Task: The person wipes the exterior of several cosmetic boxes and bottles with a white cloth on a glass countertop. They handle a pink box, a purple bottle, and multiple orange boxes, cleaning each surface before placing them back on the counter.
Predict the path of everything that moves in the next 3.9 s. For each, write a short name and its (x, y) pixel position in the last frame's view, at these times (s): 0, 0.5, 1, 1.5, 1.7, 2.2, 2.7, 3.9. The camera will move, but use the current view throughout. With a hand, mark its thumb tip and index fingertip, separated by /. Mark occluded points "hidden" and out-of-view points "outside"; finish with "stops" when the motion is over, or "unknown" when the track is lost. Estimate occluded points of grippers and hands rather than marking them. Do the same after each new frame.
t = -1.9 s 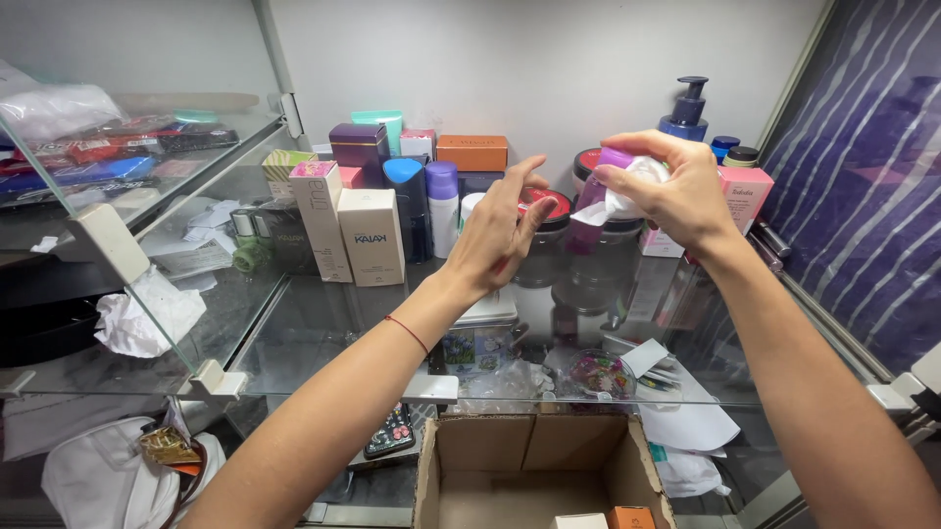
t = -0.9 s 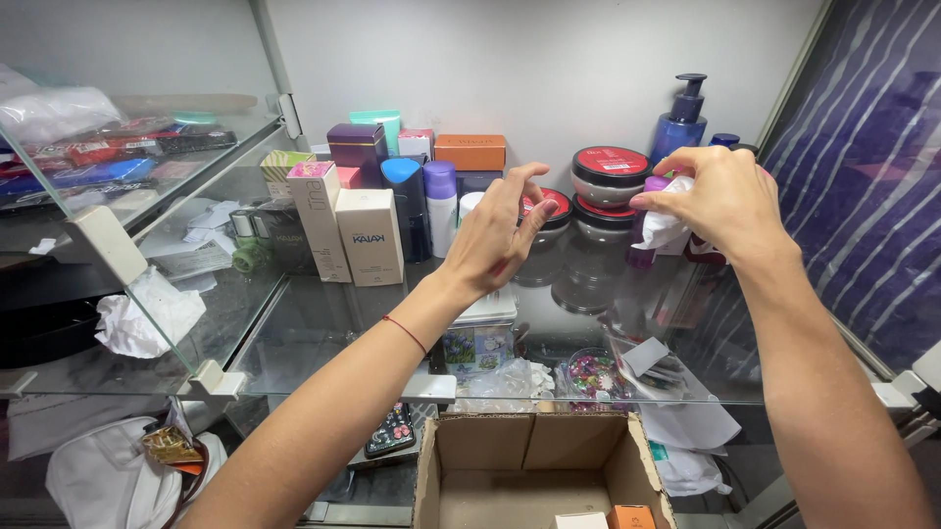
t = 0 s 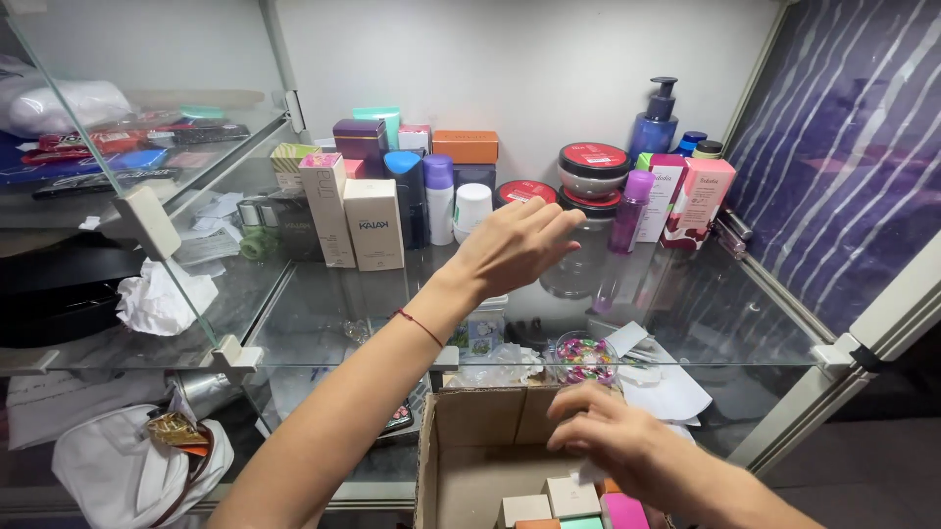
white cloth: (591, 472) (602, 398) (614, 321) (626, 239) (577, 222) (576, 231) (587, 235) (583, 247)
large orange box: (537, 525) (537, 510) (537, 495) (577, 208) (545, 189) (546, 203) (551, 215) (533, 208)
left hand: (577, 242)/(573, 223) (572, 244)/(571, 230) (566, 239)/(566, 227) (517, 198)/(514, 157) (572, 233)/(539, 151) (557, 230)/(553, 162) (551, 240)/(568, 181) (532, 231)/(539, 169)
right hand: (573, 443)/(558, 449) outside/(520, 512) (559, 501)/(544, 449) (630, 179)/(621, 140) (565, 166)/(560, 129) (570, 173)/(549, 163) (591, 170)/(574, 166) (557, 207)/(547, 193)

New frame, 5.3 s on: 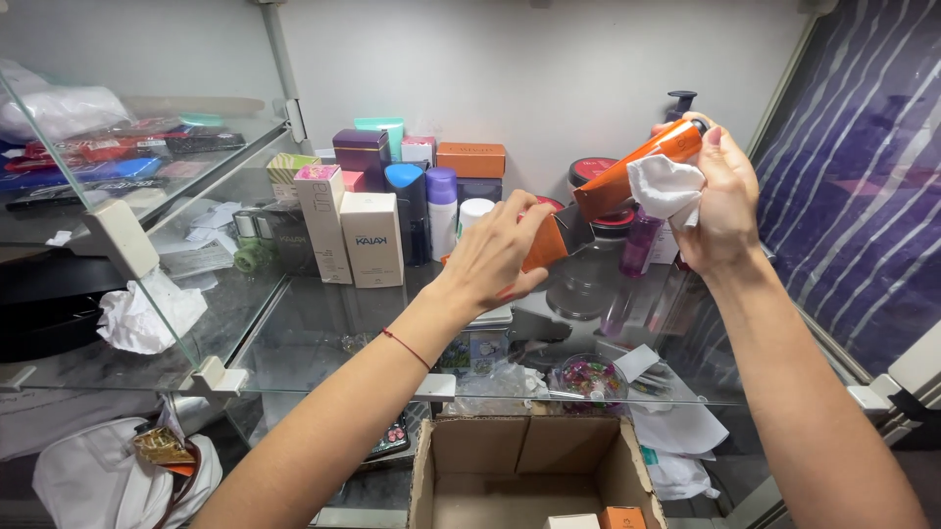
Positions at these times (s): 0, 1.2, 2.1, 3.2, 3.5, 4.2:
white cloth: (665, 185) (637, 206) (569, 184) (569, 219) (556, 197) (552, 191)
large orange box: (538, 244) (540, 282) stops
orange tube with black cap: (635, 170) (551, 223) (521, 220) (532, 243) (537, 230) (528, 213)
left hand: (541, 268)/(549, 212) (545, 204)/(565, 193) (525, 187)/(535, 185) (538, 193)/(556, 202) (527, 181)/(559, 199) (477, 167)/(537, 180)
right hand: (718, 129)/(685, 119) (675, 135)/(658, 138) (586, 187)/(610, 181) (550, 218)/(568, 211) (574, 206)/(563, 198) (539, 238)/(519, 224)

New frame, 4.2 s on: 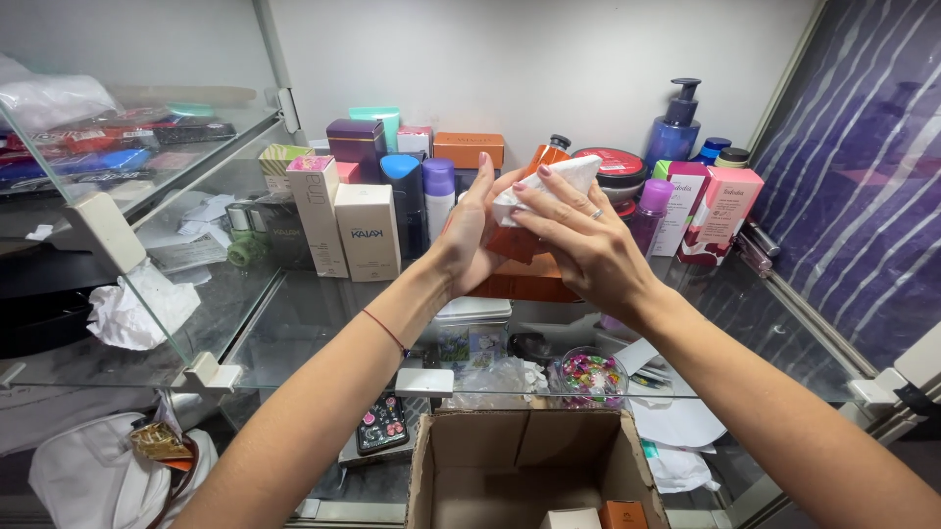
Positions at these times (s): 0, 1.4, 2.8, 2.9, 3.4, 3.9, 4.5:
white cloth: (551, 184) (565, 177) (601, 161) (595, 166) (573, 175) (588, 191) (719, 163)
orange tube with black cap: (526, 206) (537, 250) (531, 202) (533, 202) (542, 202) (545, 206) (634, 192)
left hand: (474, 159)/(537, 172) (518, 160)/(557, 188) (572, 227)/(557, 172) (566, 236)/(563, 182) (544, 219)/(548, 179) (544, 226)/(549, 173) (564, 292)/(565, 242)
right hand: (538, 232)/(517, 217) (553, 217)/(528, 213) (592, 190)/(565, 180) (558, 210)/(542, 185) (568, 199)/(567, 164) (572, 197)/(575, 178) (716, 144)/(698, 166)

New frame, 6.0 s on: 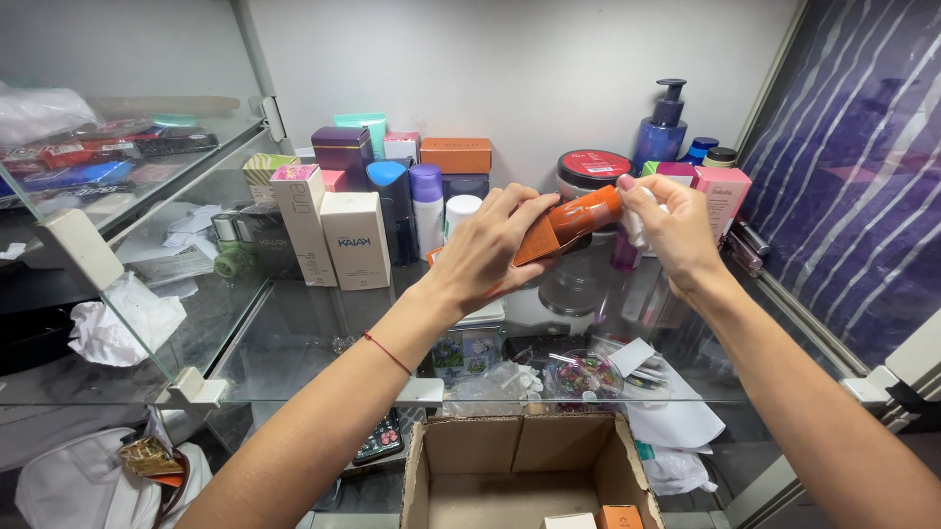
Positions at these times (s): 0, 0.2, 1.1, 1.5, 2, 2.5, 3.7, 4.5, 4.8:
white cloth: (638, 217) (595, 228) (615, 222) (609, 224) (601, 227) (572, 217) (555, 206) (538, 208) (541, 270)
large orange box: (522, 247) (529, 247) (527, 230) (527, 223) (530, 226) (523, 219) (514, 251) (507, 222) (504, 218)
left hand: (547, 262)/(552, 199) (548, 265)/(556, 202) (547, 241)/(540, 202) (544, 246)/(534, 192) (557, 245)/(547, 199) (552, 240)/(525, 162) (525, 186)/(550, 189) (480, 150)/(521, 162) (472, 155)/(502, 156)
right hand: (620, 177)/(613, 196) (566, 228)/(565, 222) (572, 218)/(579, 194) (562, 227)/(555, 206) (576, 218)/(573, 188) (579, 228)/(552, 226) (556, 238)/(548, 209) (511, 304)/(543, 200) (517, 310)/(514, 229)

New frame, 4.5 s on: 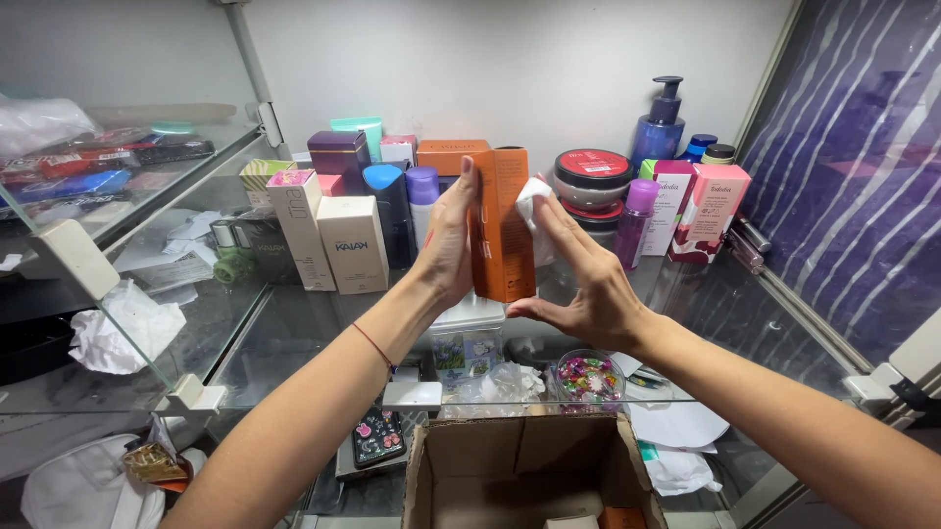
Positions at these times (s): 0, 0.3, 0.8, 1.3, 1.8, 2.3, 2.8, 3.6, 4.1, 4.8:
white cloth: (534, 210) (538, 272) (524, 300) (557, 245) (553, 248) (549, 251) (546, 252) (544, 255) (547, 250) (550, 244)
large orange box: (503, 225) (500, 221) (493, 201) (488, 202) (473, 220) (276, 258) (251, 267) (253, 251) stops
left hand: (473, 154)/(516, 164) (466, 159)/(497, 159) (464, 150)/(468, 130) (465, 153)/(462, 128) (497, 192)/(472, 139) (275, 230)/(259, 182) (218, 249)/(224, 214) (280, 311)/(280, 315) (373, 304)/(373, 306) outside/(615, 521)
right hand: (508, 307)/(538, 202) (515, 313)/(511, 232) (508, 295)/(496, 290) (554, 245)/(541, 232) (562, 252)/(544, 244) (559, 255)/(539, 248) (559, 257)/(538, 249) (556, 260)/(534, 253) (560, 252)/(539, 246) (570, 246)/(549, 241)

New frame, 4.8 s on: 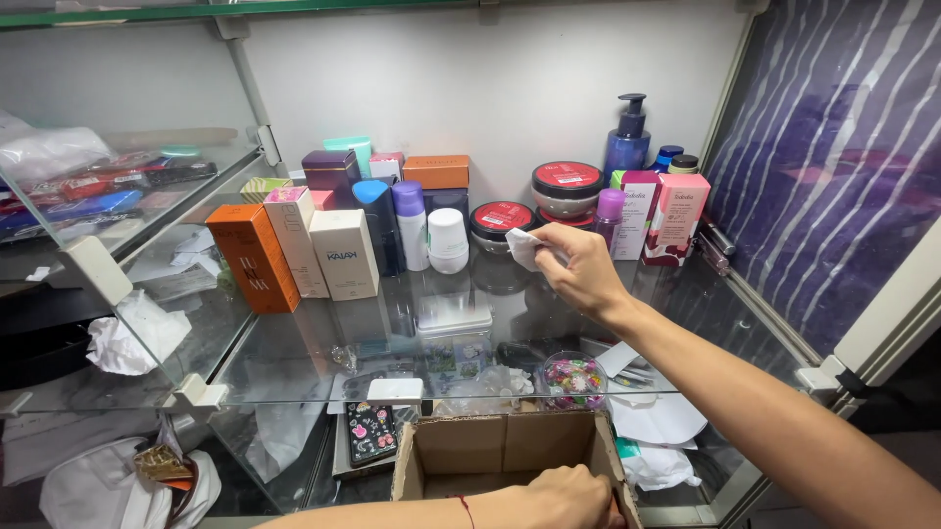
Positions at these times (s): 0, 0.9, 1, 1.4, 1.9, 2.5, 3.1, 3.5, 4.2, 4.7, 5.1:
white cloth: (525, 248) (529, 248) (529, 249) (541, 257) (545, 280) (551, 280) (552, 276) (551, 280) (545, 291) stops
small orange box: (613, 513) (607, 456) (589, 410) (487, 265) (517, 242) (507, 254) (504, 257) (503, 260) (497, 256) (504, 268) (504, 267)
left hand: (625, 520)/(595, 511) (617, 459)/(610, 404) (575, 404)/(588, 338) (495, 254)/(471, 179) (519, 272)/(504, 193) (502, 273)/(511, 226) (500, 278)/(506, 245) (498, 280)/(506, 247) (491, 277)/(509, 238) (487, 285)/(511, 255) (489, 285)/(510, 258)
right hand: (544, 250)/(525, 245) (547, 250)/(528, 245) (547, 250)/(531, 244) (552, 221)/(540, 248) (519, 248)/(518, 202) (526, 263)/(521, 231) (526, 263)/(523, 237) (522, 269)/(523, 242) (525, 262)/(517, 258) (524, 269)/(512, 248) (527, 264)/(518, 253)

